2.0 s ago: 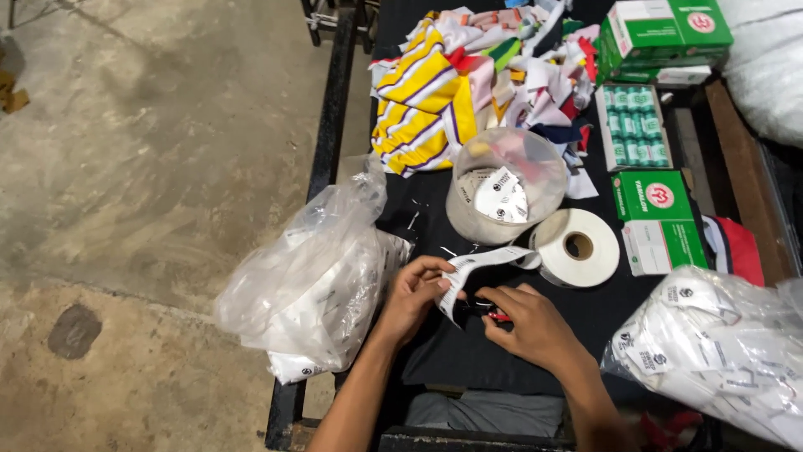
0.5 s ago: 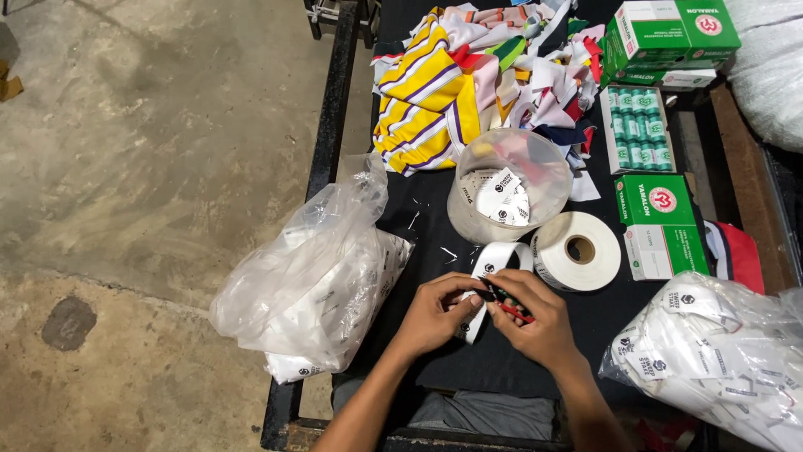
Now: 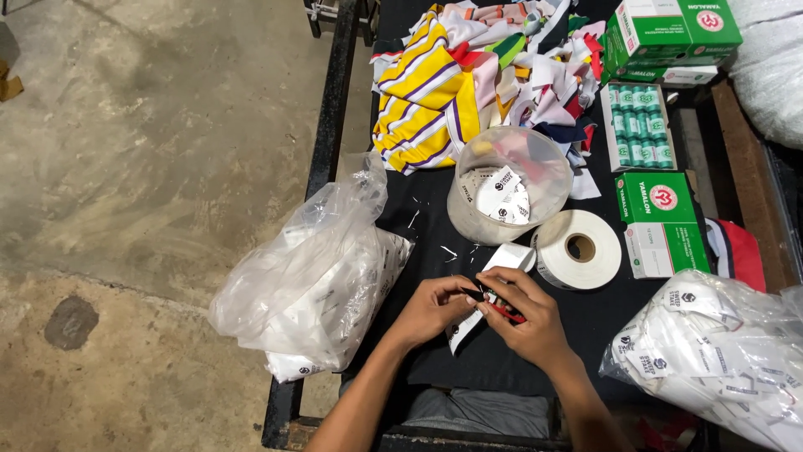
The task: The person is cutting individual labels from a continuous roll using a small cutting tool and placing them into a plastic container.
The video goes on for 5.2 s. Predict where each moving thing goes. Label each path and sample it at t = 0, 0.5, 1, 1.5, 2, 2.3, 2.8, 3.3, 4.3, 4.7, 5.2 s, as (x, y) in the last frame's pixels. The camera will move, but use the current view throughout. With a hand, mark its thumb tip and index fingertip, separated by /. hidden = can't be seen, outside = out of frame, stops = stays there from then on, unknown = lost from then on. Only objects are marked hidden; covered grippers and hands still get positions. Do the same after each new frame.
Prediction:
white printed label strip: (489, 281) (494, 268) (505, 268) (503, 267) (480, 269) (482, 266) (481, 265) (486, 276) stops
red and green thread snips: (498, 304) (492, 306) (493, 308) (491, 307) (518, 298) (512, 304) (512, 303) (531, 293) (518, 300) stops
left hand: (474, 302)/(480, 299) (474, 298)/(479, 306) (476, 297)/(481, 304) (487, 310)/(489, 315) (468, 285)/(469, 290) (472, 286)/(471, 287) (470, 284)/(472, 286) (480, 304)/(480, 294) (478, 290)/(480, 277) stops
right hand: (480, 302)/(476, 276) (480, 310)/(472, 279) (480, 311)/(472, 287) (477, 308)/(470, 281) (498, 299)/(494, 275) (491, 299)/(481, 281) (495, 294)/(484, 284) (515, 285)/(509, 263) (493, 287)/(490, 287) (492, 288)/(491, 279) (489, 289)/(485, 276)

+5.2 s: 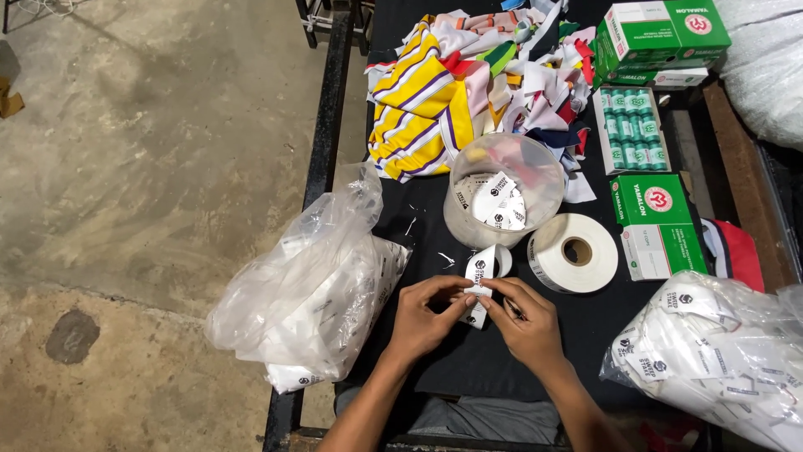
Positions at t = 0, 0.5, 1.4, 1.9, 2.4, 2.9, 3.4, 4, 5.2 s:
right hand: (484, 296)/(480, 283) (485, 294)/(479, 286) (478, 304)/(478, 292) (479, 306)/(476, 297) (485, 303)/(484, 290) (488, 324)/(483, 317) (478, 303)/(480, 296) (484, 300)/(479, 285) (482, 299)/(479, 287)

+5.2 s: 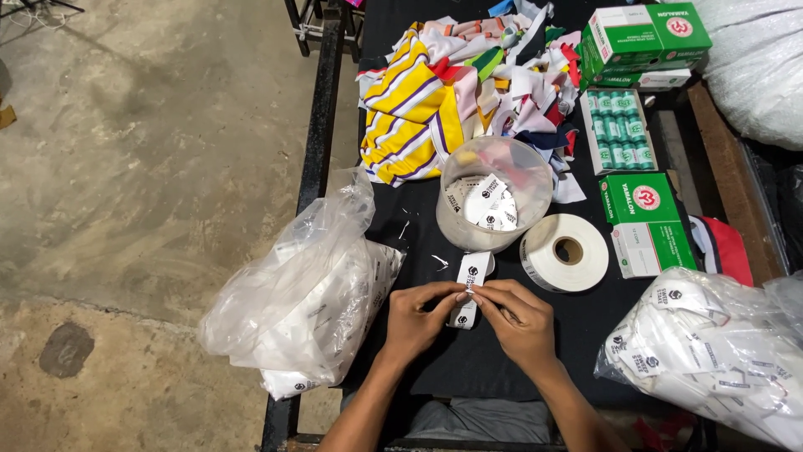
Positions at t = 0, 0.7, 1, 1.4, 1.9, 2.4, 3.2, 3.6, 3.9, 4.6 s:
red and green thread snips: (508, 314) (505, 314) (506, 317) (506, 319) (509, 314) (508, 308) (514, 307) (514, 298) (510, 299) (507, 298)
left hand: (464, 295)/(466, 287) (467, 298)/(469, 292) (469, 302)/(469, 294) (468, 301)/(468, 293) (465, 297)/(467, 292) (458, 293)/(458, 286) (464, 303)/(465, 276) (460, 299)/(456, 265) (471, 303)/(469, 300) (457, 293)/(455, 290)
right hand: (474, 300)/(471, 288) (474, 299)/(472, 287) (475, 301)/(471, 288) (476, 301)/(470, 288) (479, 299)/(476, 289) (484, 296)/(479, 286) (486, 295)/(486, 309) (481, 297)/(482, 300) (477, 299)/(479, 302) (486, 296)/(477, 293)

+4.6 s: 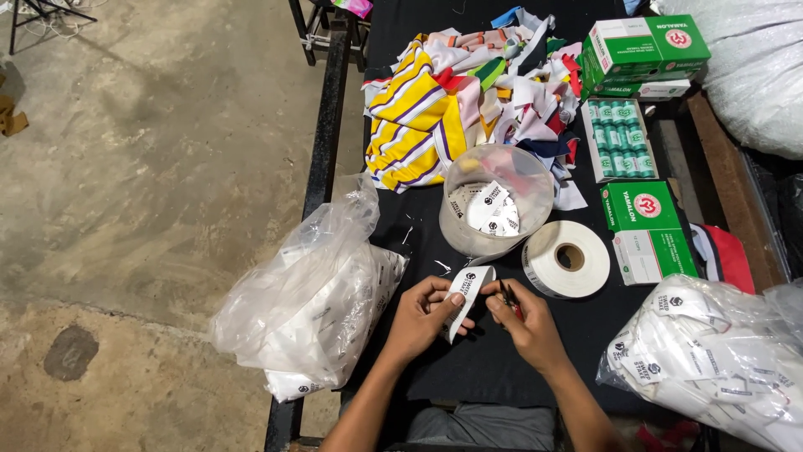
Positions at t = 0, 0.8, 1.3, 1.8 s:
right hand: (490, 300)/(481, 298) (486, 314)/(470, 299) (480, 311)/(465, 296) (483, 311)/(465, 294)

